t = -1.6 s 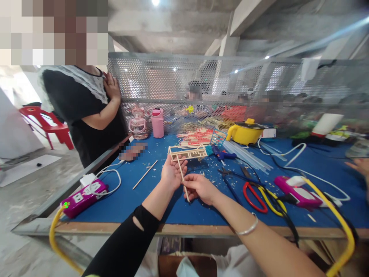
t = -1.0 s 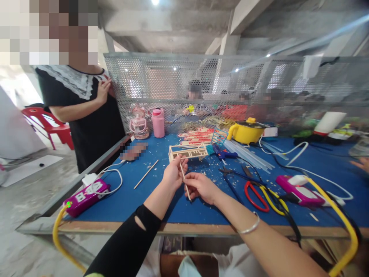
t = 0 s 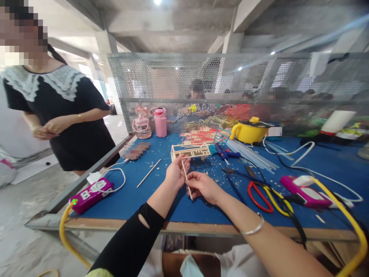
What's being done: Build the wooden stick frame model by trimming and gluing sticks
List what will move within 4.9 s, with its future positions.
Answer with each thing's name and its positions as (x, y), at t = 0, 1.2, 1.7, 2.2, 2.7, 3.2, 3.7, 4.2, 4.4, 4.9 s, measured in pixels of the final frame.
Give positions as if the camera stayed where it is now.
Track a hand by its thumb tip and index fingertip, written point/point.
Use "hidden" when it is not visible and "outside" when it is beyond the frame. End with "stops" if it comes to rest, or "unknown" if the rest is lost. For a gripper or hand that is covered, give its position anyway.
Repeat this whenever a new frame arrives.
left hand: (182, 155)/(183, 155) (182, 157)/(183, 155) (177, 155)/(184, 155) (179, 156)/(183, 154) (180, 157)/(183, 155) (180, 154)/(184, 153) (178, 155)/(182, 152) (181, 155)/(183, 153) (173, 152)/(183, 153) (172, 155)/(182, 152)

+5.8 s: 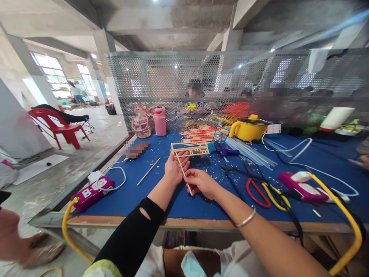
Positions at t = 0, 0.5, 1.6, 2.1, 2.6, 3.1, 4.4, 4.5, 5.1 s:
wooden stick frame model: (190, 149) (186, 149) (187, 149) (187, 149) (187, 150) (187, 150) (185, 153) (183, 155) (183, 169)
long wooden stick: (184, 175) (190, 152) (190, 152) (189, 152) (189, 153) (189, 153) (216, 174) stops
left hand: (172, 152)/(182, 150) (172, 150)/(179, 150) (171, 151)/(178, 152) (170, 151)/(178, 153) (181, 155)/(182, 153) (177, 153)/(179, 152) (172, 148)/(174, 147) (171, 147)/(173, 146) (183, 147)/(186, 148)
right hand: (182, 179)/(185, 179) (200, 148)/(196, 147) (198, 151)/(193, 150) (197, 151)/(193, 150) (197, 151)/(193, 150) (198, 150)/(194, 149) (226, 162)/(225, 164) (215, 166)/(219, 169) (210, 172)/(206, 175)

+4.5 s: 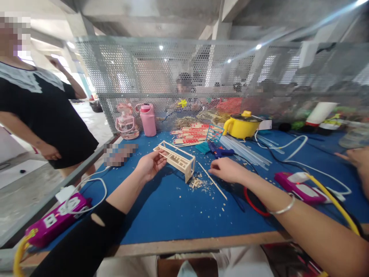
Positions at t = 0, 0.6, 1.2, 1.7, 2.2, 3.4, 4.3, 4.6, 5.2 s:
wooden stick frame model: (175, 160) (175, 177) (176, 186) (165, 191) (165, 183) (171, 190) (171, 165) (172, 162) (171, 142)
tiny cut wooden piece: hidden hidden hidden (171, 161) (181, 164) (184, 163) hidden hidden (186, 145)
left hand: (161, 151)/(164, 150) (175, 151)/(178, 152) (170, 158)/(175, 159) (172, 161)/(170, 169) (181, 163)/(182, 167) (186, 165)/(183, 167) (175, 170)/(177, 164) (173, 166)/(173, 164) (178, 157)/(173, 160)
right hand: (210, 169)/(215, 173) (205, 179)/(202, 181) (194, 165)/(194, 169) (174, 159)/(174, 163) (183, 162)/(183, 165) (188, 163)/(186, 167) (186, 196)/(187, 200) (195, 180)/(195, 181) (189, 147)/(189, 149)

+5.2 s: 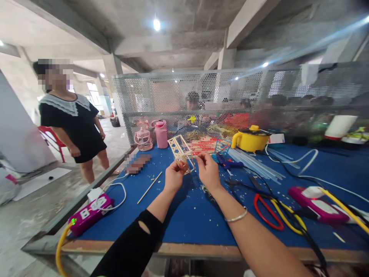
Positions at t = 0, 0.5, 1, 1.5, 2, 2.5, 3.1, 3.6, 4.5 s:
wooden stick frame model: (182, 153) (184, 155) (185, 163) (185, 164) (187, 165) (180, 158) (182, 153) (184, 156) (181, 160)
left hand: (188, 166)/(184, 169) (187, 170)/(188, 173) (184, 160)/(185, 160) (182, 150)/(184, 160) (179, 156)/(179, 163) (182, 157)/(183, 158) (191, 162)/(189, 162) (188, 161)/(189, 160) (188, 164)/(187, 163)
right hand: (198, 157)/(197, 159) (198, 160)/(197, 161) (198, 159)/(197, 161) (194, 162)/(192, 164) (194, 162)/(192, 163) (196, 161)/(194, 162) (194, 162)/(192, 163) stops

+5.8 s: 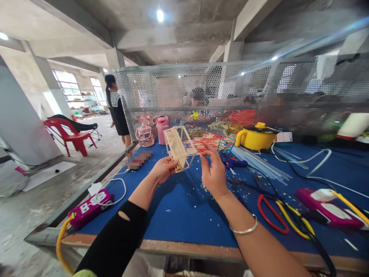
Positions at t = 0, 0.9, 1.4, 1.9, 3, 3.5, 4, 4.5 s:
wooden stick frame model: (180, 148) (189, 157) (190, 161) (191, 160) (191, 156) (192, 161) (187, 161) (189, 162)
tiny cut wooden piece: hidden hidden hidden hidden hidden hidden (192, 154) (176, 161)
left hand: (182, 162)/(181, 159) (166, 154)/(171, 154) (170, 158)/(170, 152) (171, 159)/(169, 156) (177, 169)/(172, 149) (178, 170)/(173, 156) (178, 165)/(177, 158) (175, 166)/(174, 161)
right hand: (203, 157)/(201, 156) (209, 155)/(208, 155) (213, 153)/(212, 157) (213, 152)/(214, 157) (213, 151)/(214, 154) (215, 153)/(216, 156) (196, 154)/(194, 155) (178, 159)/(178, 162)

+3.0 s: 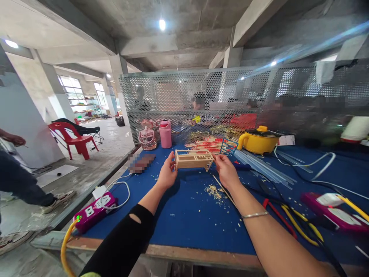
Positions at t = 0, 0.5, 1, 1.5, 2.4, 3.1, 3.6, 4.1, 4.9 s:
wooden stick frame model: (194, 160) (195, 165) (190, 165) (192, 166) (195, 164) (196, 164) (193, 166) (194, 170) (194, 170)
tiny cut wooden piece: hidden hidden (195, 158) (179, 165) (180, 165) (180, 164) hidden hidden (178, 168)
left hand: (180, 173)/(175, 153) (181, 174)/(176, 160) (181, 169)/(180, 162) (178, 170)/(177, 165) (180, 167)/(180, 166) (179, 167)/(181, 162) (176, 166)/(179, 163) (177, 171)/(179, 169) (177, 170)/(178, 164)
right hand: (216, 154)/(217, 158) (218, 156)/(219, 159) (199, 158)/(197, 159) (181, 163)/(181, 166) (182, 162)/(182, 165) (183, 161)/(181, 164) (191, 154)/(188, 154) (182, 167)/(180, 170) (181, 166)/(180, 168)

